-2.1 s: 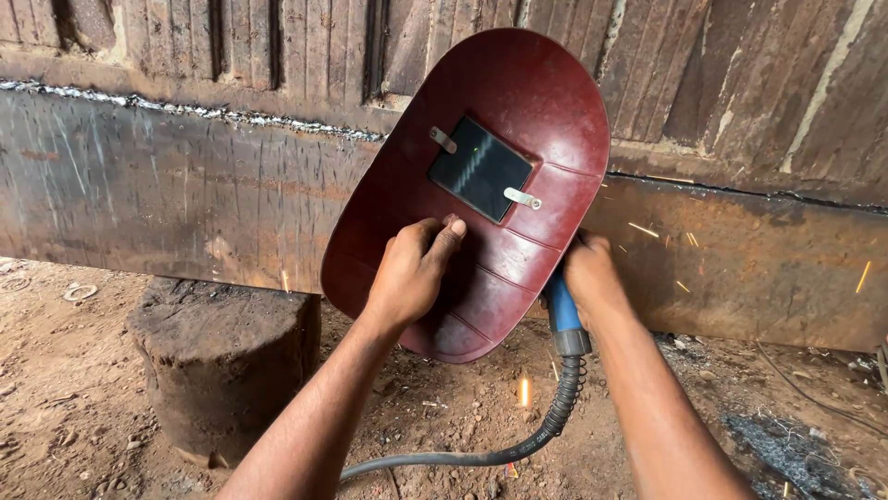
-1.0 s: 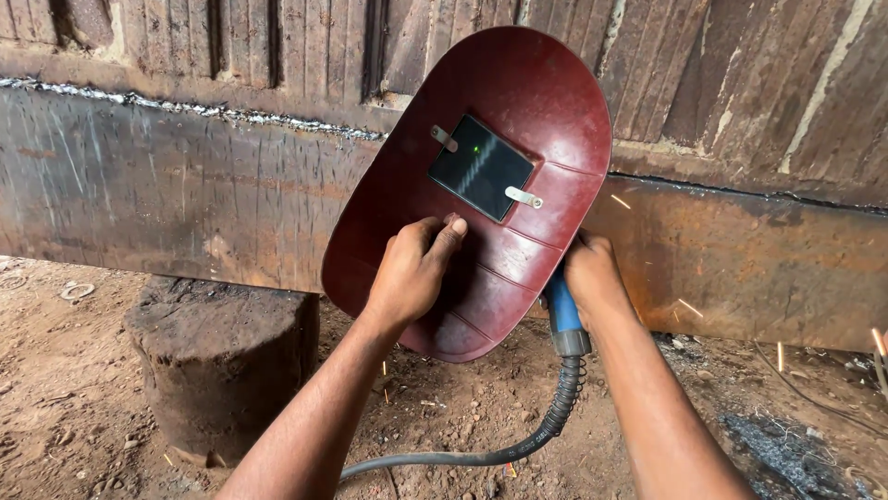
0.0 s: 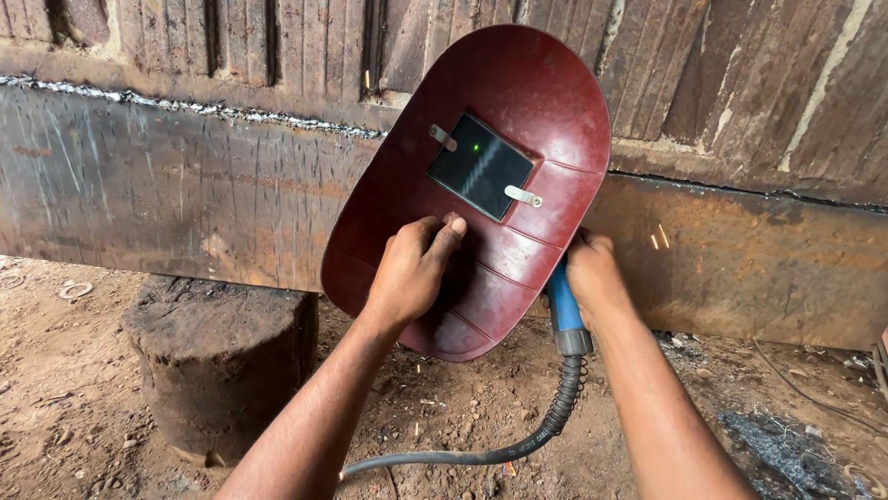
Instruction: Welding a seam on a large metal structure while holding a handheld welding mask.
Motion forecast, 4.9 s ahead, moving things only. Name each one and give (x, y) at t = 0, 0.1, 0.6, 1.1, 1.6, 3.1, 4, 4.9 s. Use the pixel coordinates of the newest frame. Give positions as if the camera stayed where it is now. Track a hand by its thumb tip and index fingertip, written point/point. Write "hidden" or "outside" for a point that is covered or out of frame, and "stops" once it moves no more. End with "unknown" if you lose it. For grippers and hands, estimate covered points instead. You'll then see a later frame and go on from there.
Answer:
red handheld welding mask: (470, 192) (470, 192) (468, 190) (468, 190) (469, 190) (177, 255) (303, 283) (308, 253)
blue-handled welding torch with cable: (562, 297) (563, 297) (561, 298) (560, 297) (558, 297) (589, 281) (630, 367) (578, 359)
left hand: (463, 219)/(453, 248) (463, 219)/(454, 246) (462, 218)/(452, 247) (461, 219)/(453, 247) (462, 219)/(455, 245) (199, 257)/(231, 279) (315, 307)/(305, 318) (315, 261)/(300, 269)
right hand: (557, 228)/(542, 241) (558, 223)/(541, 238) (558, 230)/(543, 244) (557, 226)/(542, 243) (553, 230)/(538, 237) (595, 243)/(572, 247) (650, 337)/(623, 344) (576, 331)/(560, 340)

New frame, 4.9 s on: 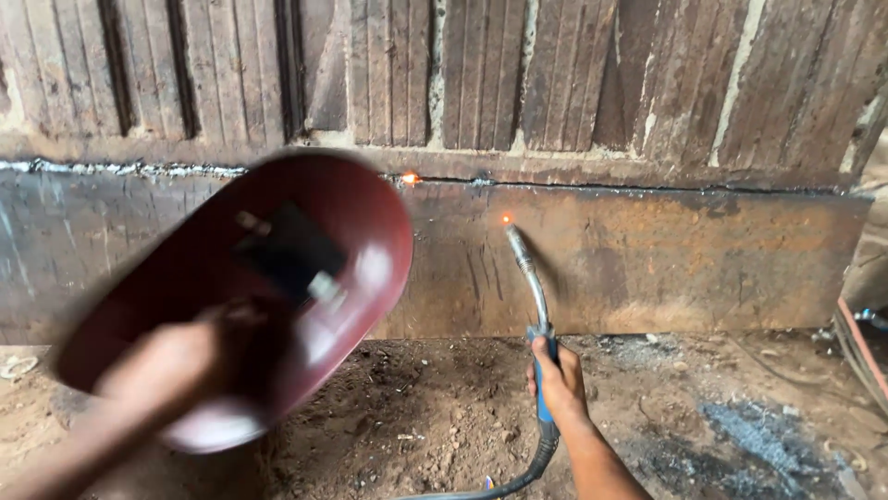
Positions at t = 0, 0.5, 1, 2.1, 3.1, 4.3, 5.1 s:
red handheld welding mask: (257, 292) (39, 423) (202, 287) (230, 235) (284, 227) (261, 225) (274, 232)
blue-handled welding torch with cable: (542, 364) (537, 356) (545, 361) (519, 318) (520, 315) (503, 314) (511, 315)
left hand: (263, 299)/(251, 308) (91, 310)/(87, 331) (239, 311)/(234, 331) (253, 265)/(276, 286) (296, 257)/(315, 286) (275, 253)/(293, 290) (283, 255)/(302, 287)
right hand: (536, 337)/(525, 347) (531, 339)/(523, 351) (538, 339)/(529, 346) (524, 264)/(496, 303) (522, 257)/(499, 301) (510, 258)/(486, 303) (508, 257)/(490, 302)

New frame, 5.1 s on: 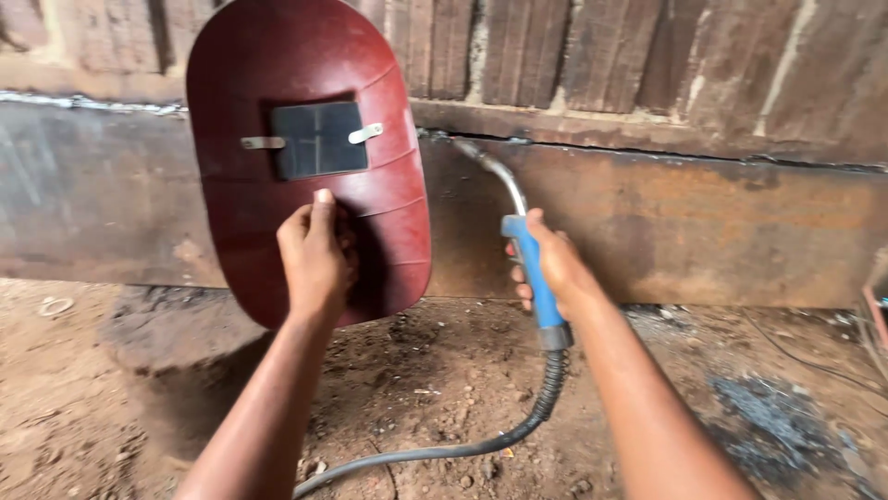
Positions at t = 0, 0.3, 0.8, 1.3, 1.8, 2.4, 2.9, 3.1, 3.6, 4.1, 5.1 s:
red handheld welding mask: (312, 167) (309, 165) (421, 178) (444, 184) (437, 184) (440, 187) stops
blue-handled welding torch with cable: (534, 264) (533, 264) (534, 278) (534, 294) (533, 288) (536, 286) (538, 289) stops
left hand: (320, 190)/(337, 223) (320, 188)/(339, 224) (410, 217)/(412, 230) (435, 224)/(435, 246) (429, 222)/(432, 245) (431, 226)/(431, 245) (431, 227)/(425, 234) (431, 228)/(427, 235) (435, 228)/(428, 241) stops
right hand: (535, 207)/(513, 252) (537, 208)/(513, 253) (531, 218)/(512, 259) (525, 233)/(506, 252) stops

